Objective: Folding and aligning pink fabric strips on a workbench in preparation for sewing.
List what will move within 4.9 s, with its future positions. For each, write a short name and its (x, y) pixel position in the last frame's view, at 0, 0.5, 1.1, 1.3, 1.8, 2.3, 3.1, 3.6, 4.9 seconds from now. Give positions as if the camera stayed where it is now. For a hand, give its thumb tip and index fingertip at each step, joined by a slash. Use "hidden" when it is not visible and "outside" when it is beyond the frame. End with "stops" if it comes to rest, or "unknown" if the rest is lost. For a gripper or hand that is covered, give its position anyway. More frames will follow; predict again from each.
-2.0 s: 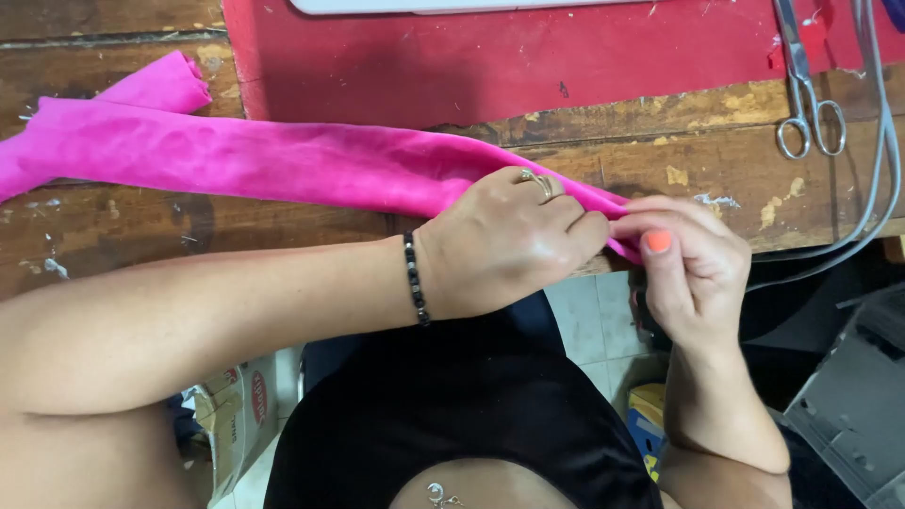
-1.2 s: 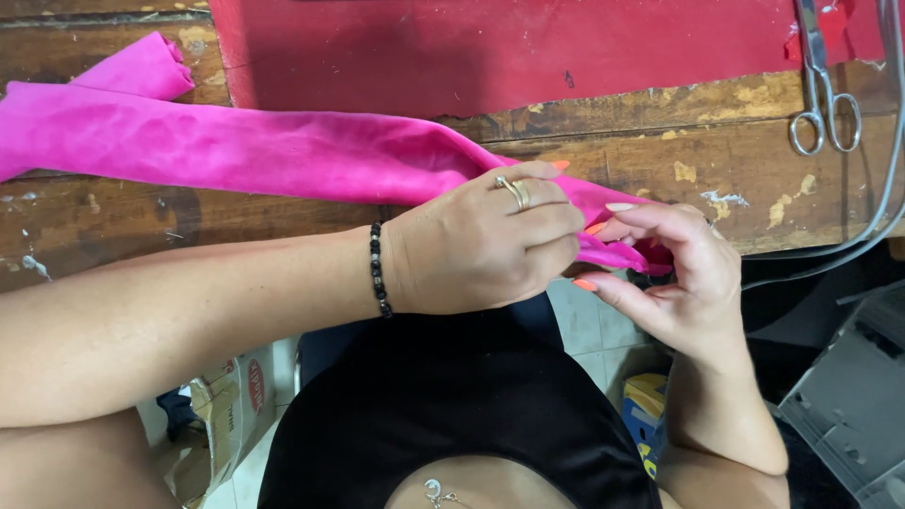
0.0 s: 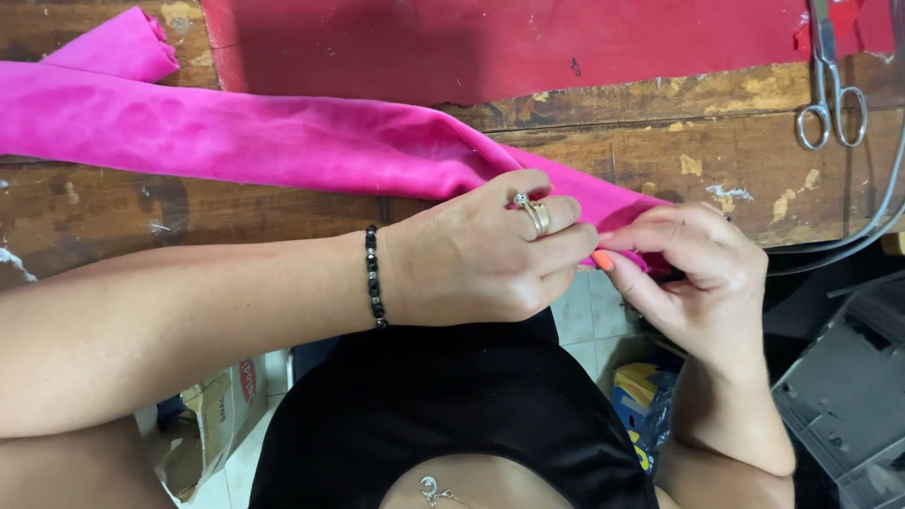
pink fabric strip with folded edges: (339, 143) (335, 140) (327, 134) (323, 135) (326, 144) (328, 145) (328, 144) (347, 144) (245, 133)
left hand: (568, 246)/(555, 258) (553, 239)/(534, 255) (555, 243)/(556, 234) (575, 270)/(595, 225) (554, 249)/(567, 247) (556, 253)/(568, 249) (563, 235)/(540, 240) (584, 252)/(585, 236) (472, 70)/(467, 48)
right hand: (598, 252)/(608, 242) (586, 278)/(597, 257) (582, 249)/(588, 233) (601, 238)/(609, 234) (576, 249)/(591, 239) (577, 247)/(596, 249) (575, 255)/(596, 240) (594, 249)/(616, 217) (467, 109)/(486, 68)

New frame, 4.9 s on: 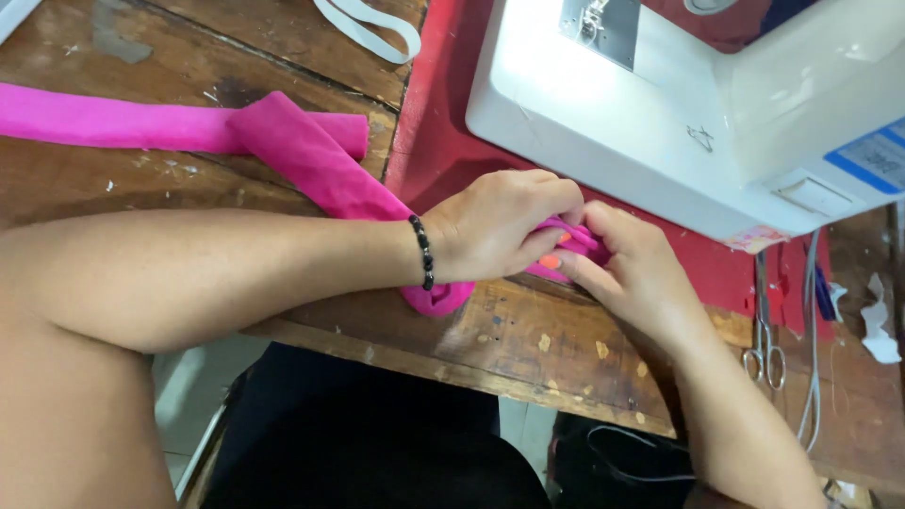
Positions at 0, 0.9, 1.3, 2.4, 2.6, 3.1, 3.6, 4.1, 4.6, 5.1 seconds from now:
pink fabric strip with folded edges: (379, 206) (375, 201) (377, 195) (377, 190) (378, 191) (383, 193) (372, 193) (436, 253) (447, 272) (399, 225)
left hand: (563, 236)/(567, 223) (550, 253)/(532, 237) (546, 233)/(524, 227) (540, 240)/(548, 233) (543, 251)/(551, 242) (541, 247)/(544, 239) (523, 268)/(485, 250) (416, 267)/(404, 261) (388, 313)/(359, 295) (173, 153)/(161, 160)
right hand: (549, 258)/(567, 237) (583, 236)/(587, 228) (595, 231)/(598, 224) (567, 246)/(581, 238) (563, 246)/(574, 234) (560, 245)/(568, 253) (596, 234)/(593, 229) (609, 230)/(608, 230) (703, 201)/(703, 204) (575, 251)/(583, 246)

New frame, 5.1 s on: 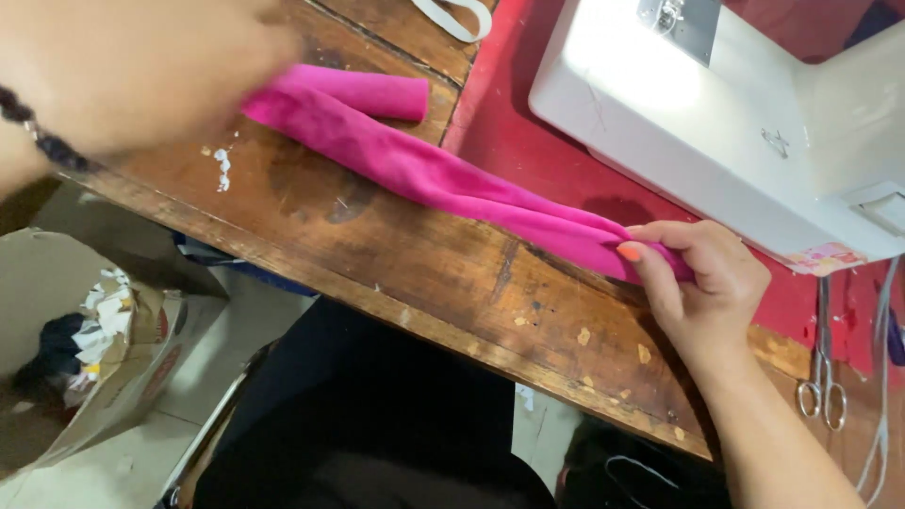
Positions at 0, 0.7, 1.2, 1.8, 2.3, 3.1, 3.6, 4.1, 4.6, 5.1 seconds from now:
pink fabric strip with folded edges: (452, 185) (424, 165) (420, 165) (425, 169) (428, 169) (428, 162) (437, 151) (467, 215) (402, 148) (455, 242)
left hand: (248, 87)/(238, 90) (613, 240)/(614, 227) (613, 219)/(614, 227) (615, 223)/(605, 222) (593, 281)/(602, 240) (616, 228)/(607, 231) (593, 213)/(600, 201) (557, 201)/(561, 183) (579, 197)/(554, 179) (546, 197)/(554, 179)
right hand: (630, 237)/(639, 233) (620, 241)/(632, 227) (634, 231)/(649, 228) (649, 225)/(642, 227) (631, 238)/(632, 249) (638, 232)/(651, 219) (634, 223)/(645, 207) (655, 250)/(665, 247) (668, 278)/(683, 277) (705, 284)/(719, 282)

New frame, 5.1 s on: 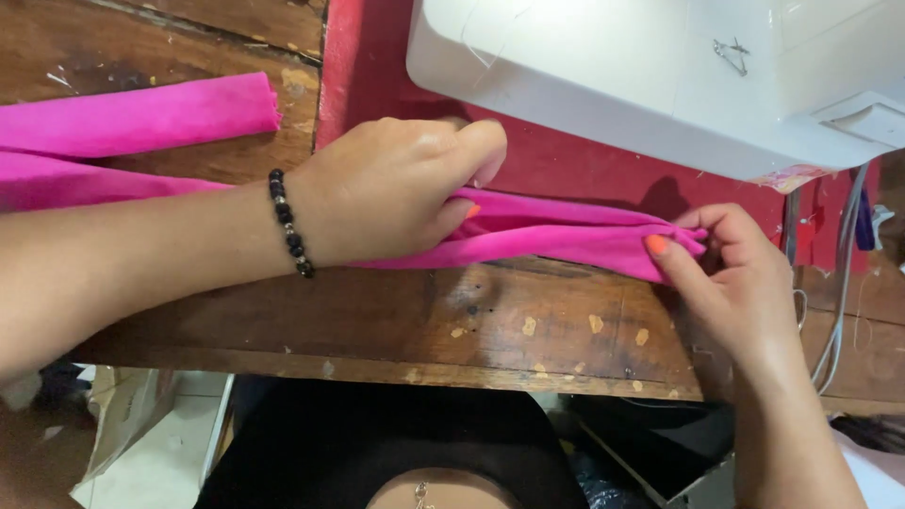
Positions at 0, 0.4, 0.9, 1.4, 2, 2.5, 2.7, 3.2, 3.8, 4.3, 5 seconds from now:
pink fabric strip with folded edges: (375, 263) (372, 196) (401, 197) (407, 200) (401, 196) (400, 203) (392, 202) (400, 208) (393, 210) (398, 204) (397, 201)
left hand: (460, 199)/(463, 181) (618, 279)/(629, 203) (654, 284)/(629, 248) (646, 229)/(616, 246) (615, 249)/(626, 228) (657, 264)/(672, 238) (651, 280)/(656, 239) (652, 265)/(657, 266) (627, 290)/(637, 252) (643, 258)/(602, 269) (625, 249)/(606, 247)
right hand: (657, 242)/(672, 234) (684, 238)/(714, 224) (748, 240)/(749, 244) (728, 262)/(736, 232) (728, 252)/(741, 248) (691, 252)/(711, 219) (712, 242)/(741, 235) (658, 284)/(656, 262) (675, 252)/(689, 248) (670, 277)/(681, 256) (655, 247)/(676, 226)

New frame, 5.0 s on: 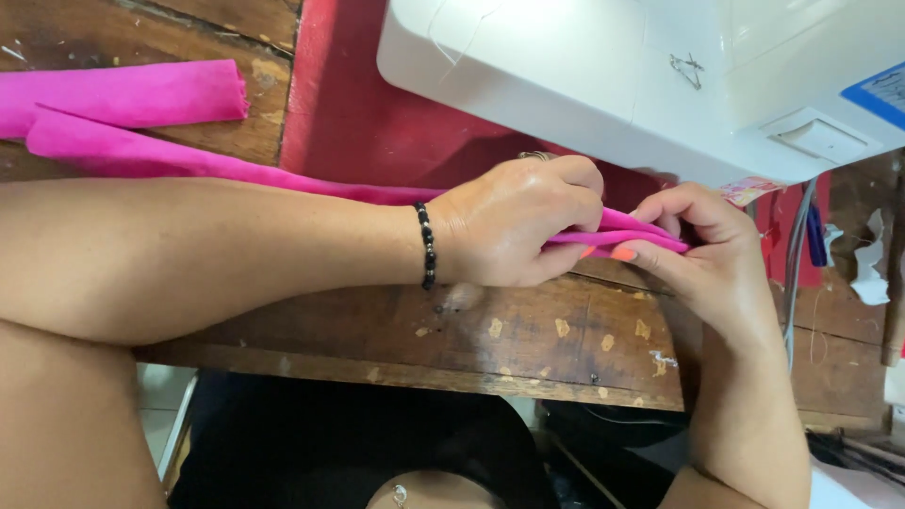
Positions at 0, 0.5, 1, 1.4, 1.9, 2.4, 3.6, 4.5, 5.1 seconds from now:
left hand: (589, 249)/(570, 246) (611, 262)/(568, 251) (586, 205)/(619, 211) (592, 227)/(613, 215) (597, 214)/(606, 213) (586, 214)/(592, 216) (585, 220)/(586, 230) (603, 200)/(582, 223) (613, 209)/(599, 221)
right hand: (618, 249)/(638, 230) (629, 233)/(628, 221) (626, 229)/(634, 214) (629, 222)/(634, 224) (613, 224)/(615, 214) (621, 215)/(624, 217) (603, 229)/(612, 219) (628, 208)/(627, 208) (621, 232)/(626, 214)

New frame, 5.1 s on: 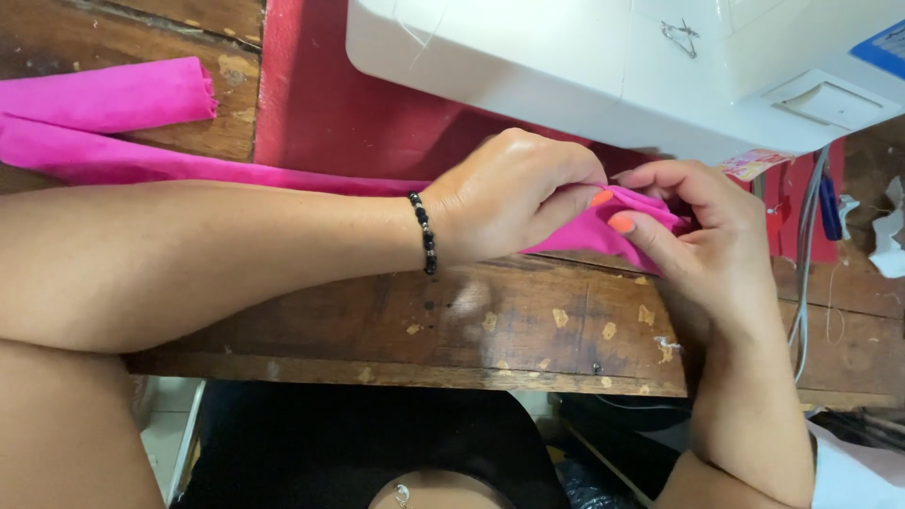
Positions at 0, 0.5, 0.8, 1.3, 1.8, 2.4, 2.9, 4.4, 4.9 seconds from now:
pink fabric strip with folded edges: (346, 184) (353, 189) (344, 189) (336, 186) (341, 185) (334, 184) (329, 185) (442, 238) (455, 249)
left hand: (603, 191)/(590, 205) (594, 213)/(591, 219) (541, 205)/(531, 213) (558, 200)/(545, 209) (573, 199)/(528, 222) (551, 186)/(526, 213) (553, 192)/(541, 208) (558, 206)/(532, 209) (550, 206)/(567, 205)
right hand: (616, 215)/(621, 196) (672, 248)/(684, 239) (602, 247)/(619, 223) (580, 221)/(594, 184) (579, 225)/(593, 219) (580, 230)/(574, 220) (580, 220)/(599, 193) outside outside

